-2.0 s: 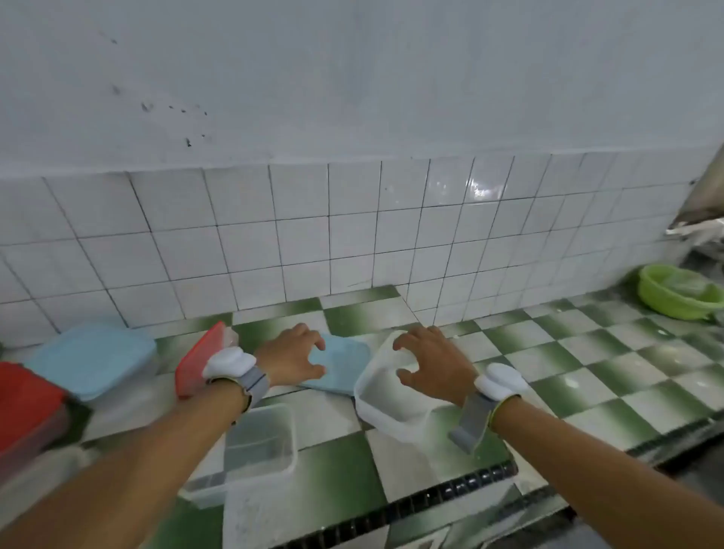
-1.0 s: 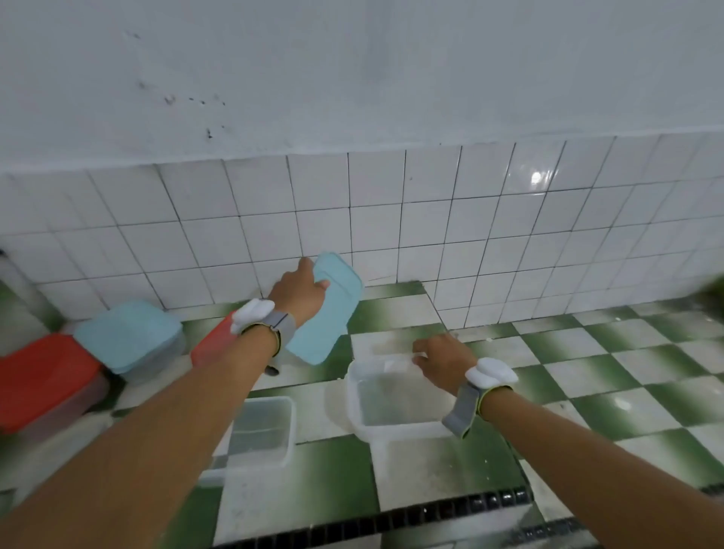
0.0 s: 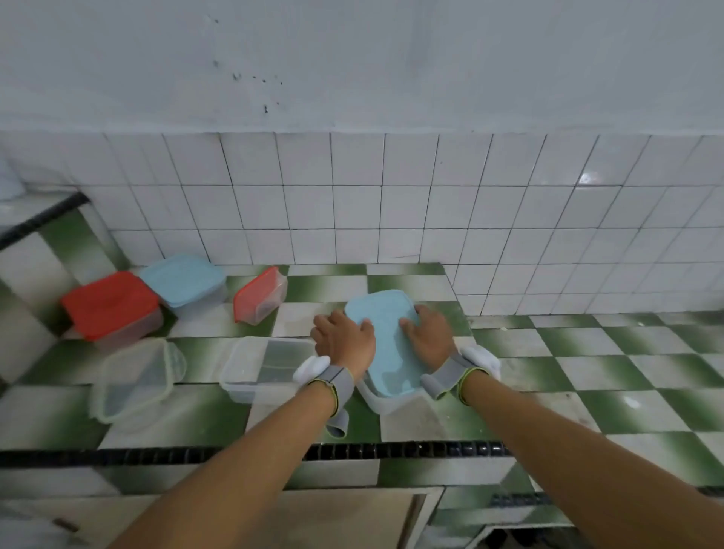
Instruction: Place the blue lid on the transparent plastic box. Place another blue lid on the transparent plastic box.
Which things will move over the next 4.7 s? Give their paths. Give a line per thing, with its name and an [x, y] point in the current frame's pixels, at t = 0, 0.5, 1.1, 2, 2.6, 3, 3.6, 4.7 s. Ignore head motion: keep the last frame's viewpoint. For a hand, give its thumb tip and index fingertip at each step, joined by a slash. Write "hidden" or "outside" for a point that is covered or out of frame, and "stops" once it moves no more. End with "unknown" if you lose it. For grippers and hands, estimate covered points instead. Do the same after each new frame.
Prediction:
light blue lid: [388, 342] [377, 350] [381, 354] [392, 360] [393, 356] [357, 366] stops
large transparent plastic box: [390, 398] [390, 398] [390, 398] [396, 401] [399, 399] [357, 395] stops
plastic box with light blue lid: [184, 285] [184, 285] [184, 285] [184, 285] [184, 285] [184, 285] [184, 285] [202, 277]
left hand: [365, 320]/[340, 318] [351, 324]/[337, 323] [358, 328]/[339, 314] [361, 307]/[369, 321] [370, 317]/[362, 308] [304, 321]/[305, 316] [216, 254]/[168, 256] [244, 272]/[186, 263]
right hand: [399, 321]/[410, 313] [391, 325]/[406, 326] [395, 331]/[409, 325] [404, 302]/[404, 320] [403, 311]/[402, 307] [355, 313]/[363, 308] [363, 305]/[364, 299] [361, 310]/[365, 300]

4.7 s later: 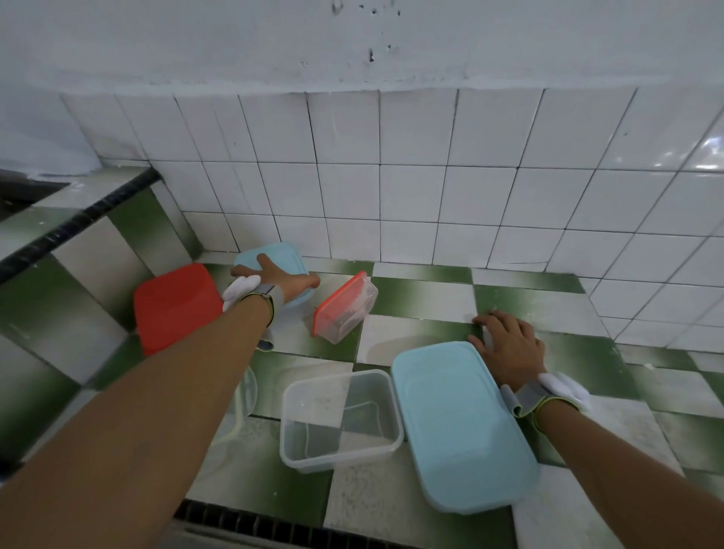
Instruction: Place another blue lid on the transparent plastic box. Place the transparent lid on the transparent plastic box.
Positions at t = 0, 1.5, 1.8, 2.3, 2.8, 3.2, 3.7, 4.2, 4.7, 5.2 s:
plastic box with light blue lid: [277, 275] [496, 410] [527, 392] stops
transparent lid with pale green rim: [235, 410] [235, 410] [235, 410] [235, 410] [211, 405] [189, 330] [269, 389] [281, 410] [282, 407] [278, 404]
small transparent plastic box: [340, 419] [340, 419] [340, 419] [340, 419] [317, 432] [291, 419] [278, 449] [279, 463] [282, 465] [289, 458]
left hand: [326, 275]/[259, 255] [522, 414]/[442, 380] [574, 408]/[485, 355] [309, 372]/[295, 358] [247, 407]/[180, 373] [187, 305]/[156, 275] [269, 355]/[261, 332] [274, 374]/[265, 347] [274, 373]/[272, 347] [279, 466]/[259, 347]
right hand: [472, 338]/[476, 322] [527, 388]/[503, 385] [559, 373]/[548, 371] [369, 409]/[368, 378] [322, 393]/[319, 376] [329, 388]/[334, 383] [299, 343]/[317, 364] [301, 371]/[320, 352] [303, 378]/[322, 346] [290, 361]/[291, 349]

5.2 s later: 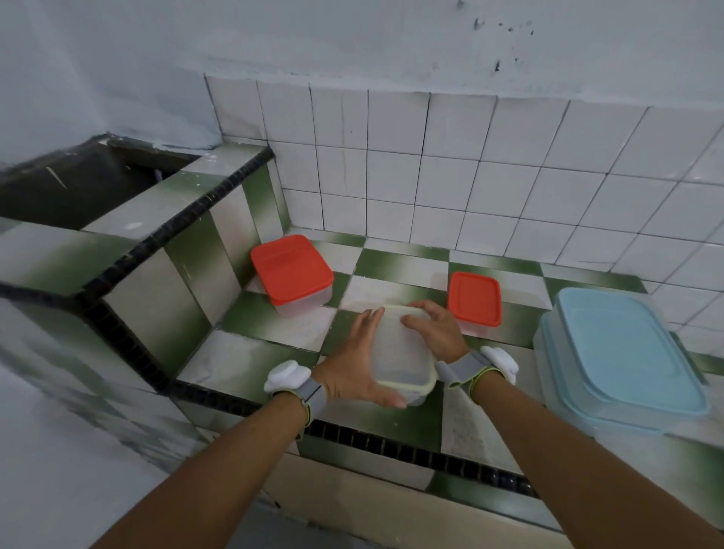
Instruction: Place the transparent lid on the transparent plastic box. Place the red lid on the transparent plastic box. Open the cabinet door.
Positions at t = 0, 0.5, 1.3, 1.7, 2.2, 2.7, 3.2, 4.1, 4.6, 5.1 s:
transparent lid with pale green rim: [403, 351] [401, 348] [395, 375] stops
small transparent plastic box: [409, 396] [409, 394] [393, 390] stops
small plastic box with red lid: [474, 302] [474, 302] [448, 268] [403, 320] [401, 331] stops
large plastic box with red lid: [292, 273] [292, 273] [292, 273] [292, 273] [295, 274] [303, 314] [296, 314] stops
wooden cabinet door: [390, 501] [390, 501] [390, 501] [390, 501] [390, 501] [390, 501] [390, 501] [363, 511] outside [298, 518]
left hand: [404, 401]/[378, 306] [408, 398]/[386, 306] [355, 338]/[355, 321] [355, 339]/[348, 328] [305, 315]/[310, 285] [303, 377]/[308, 344] [582, 548]/[563, 498] [585, 474]/[556, 442] [590, 536]/[573, 464] [608, 476]/[577, 429]
right hand: [403, 320]/[404, 311] [403, 317]/[407, 313] [414, 280]/[446, 258] [362, 322]/[409, 306] [460, 359]/[469, 343] [454, 383]/[465, 362] outside outside outside [694, 522]/[696, 532]

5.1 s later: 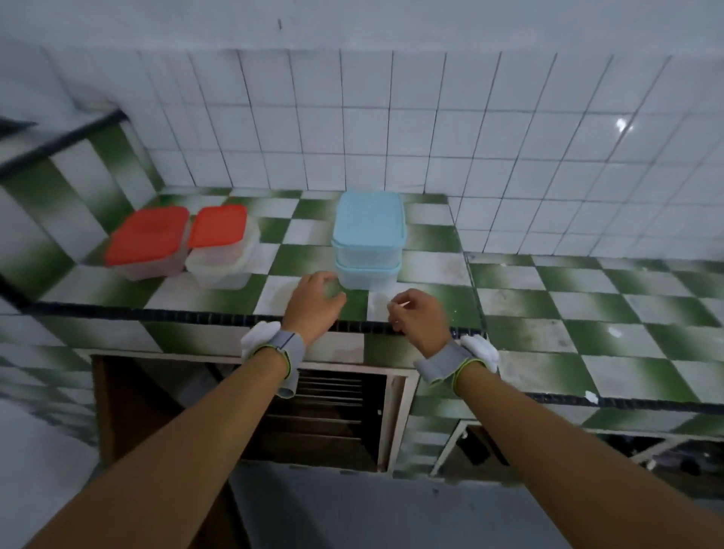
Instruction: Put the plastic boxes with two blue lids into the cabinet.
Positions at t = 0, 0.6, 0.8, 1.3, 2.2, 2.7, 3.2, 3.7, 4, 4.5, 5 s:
light blue lid: [368, 266] [373, 275] [372, 281] [351, 352] [288, 498] [311, 437] [326, 393] [331, 382] [335, 383] [332, 389] hidden
large transparent plastic box: [368, 277] [370, 282] [369, 288] [348, 362] [283, 505] [308, 446] [324, 402] [329, 390] [333, 392] [330, 397] hidden
plastic box with light blue lid: [369, 226] [365, 220] [363, 224] [339, 290] [280, 445] [301, 416] [318, 379] [324, 366] [331, 369] [332, 374] hidden
left hand: [342, 291]/[335, 272] [356, 213]/[351, 216] [351, 221]/[347, 219] [323, 296]/[313, 286] [269, 454]/[267, 441] [293, 416]/[294, 411] [309, 372]/[312, 373] [317, 369]/[325, 359] [330, 364]/[337, 356] [324, 366]/[331, 365] [238, 362]/[239, 371]
right hand: [388, 306]/[387, 311] [375, 211]/[376, 224] [374, 220]/[375, 228] [349, 289]/[357, 295] [292, 444]/[303, 445] [311, 419]/[316, 406] [324, 380]/[331, 367] [330, 366]/[340, 360] [328, 379]/[332, 379] [334, 379]/[342, 382] [252, 373]/[252, 388]

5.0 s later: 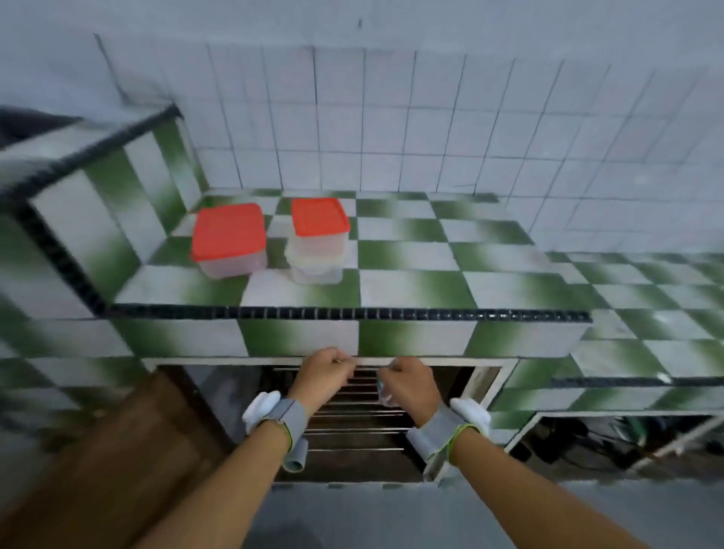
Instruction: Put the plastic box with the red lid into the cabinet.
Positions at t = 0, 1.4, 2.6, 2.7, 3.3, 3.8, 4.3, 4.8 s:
transparent lid with pale green rim: [316, 259] [302, 395] [336, 423] [339, 413] [346, 397] [355, 402] hidden hidden
small transparent plastic box: [317, 273] [303, 411] [336, 431] [339, 420] [345, 405] [353, 410] hidden hidden
small plastic box with red lid: [320, 223] [311, 335] [337, 390] [341, 380] [349, 370] [357, 379] stops
left hand: [353, 363]/[357, 371] [290, 333]/[289, 334] [331, 402]/[329, 403] [336, 392]/[333, 393] [343, 381]/[343, 379] [352, 382]/[350, 383] [317, 405]/[321, 407] [218, 276]/[221, 279]
right hand: [380, 371]/[381, 387] [309, 326]/[314, 333] [346, 405]/[343, 403] [348, 392]/[344, 396] [356, 388]/[360, 385] [365, 408]/[361, 421] [326, 416]/[319, 423] [246, 280]/[241, 293]

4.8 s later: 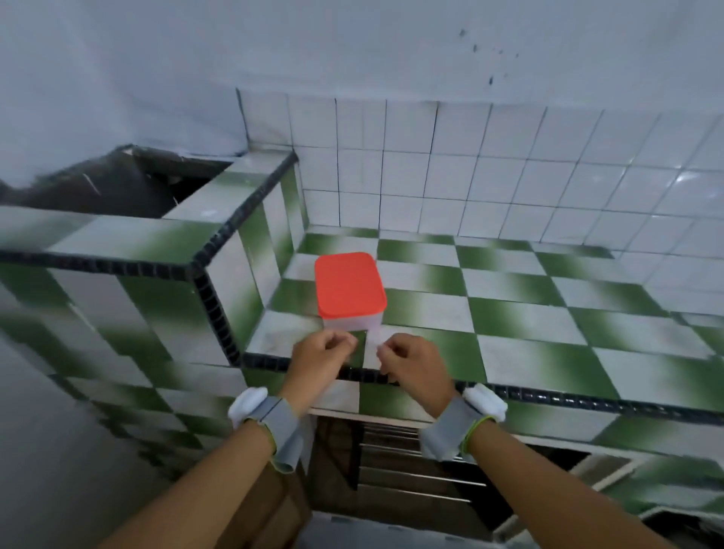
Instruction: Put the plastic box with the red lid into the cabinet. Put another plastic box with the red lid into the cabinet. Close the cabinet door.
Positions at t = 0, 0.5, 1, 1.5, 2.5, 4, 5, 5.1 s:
large plastic box with red lid: [350, 289] [349, 290] [354, 352] [377, 477] [390, 464] [391, 437] stops
wooden cabinet door: [260, 509] [260, 509] [260, 509] [260, 509] [260, 509] [260, 509] outside outside
left hand: [351, 342]/[356, 347] [338, 296]/[330, 296] [334, 372]/[337, 361] [351, 498]/[347, 464] [371, 476]/[372, 464] [274, 459]/[254, 433] [231, 494]/[219, 484] [244, 511]/[228, 482]
right hand: [381, 351]/[379, 366] [370, 288]/[375, 302] [380, 372]/[394, 379] [400, 508]/[405, 514] [400, 485]/[399, 488] [328, 441]/[333, 419] [315, 425]/[327, 383] [318, 422]/[328, 371]

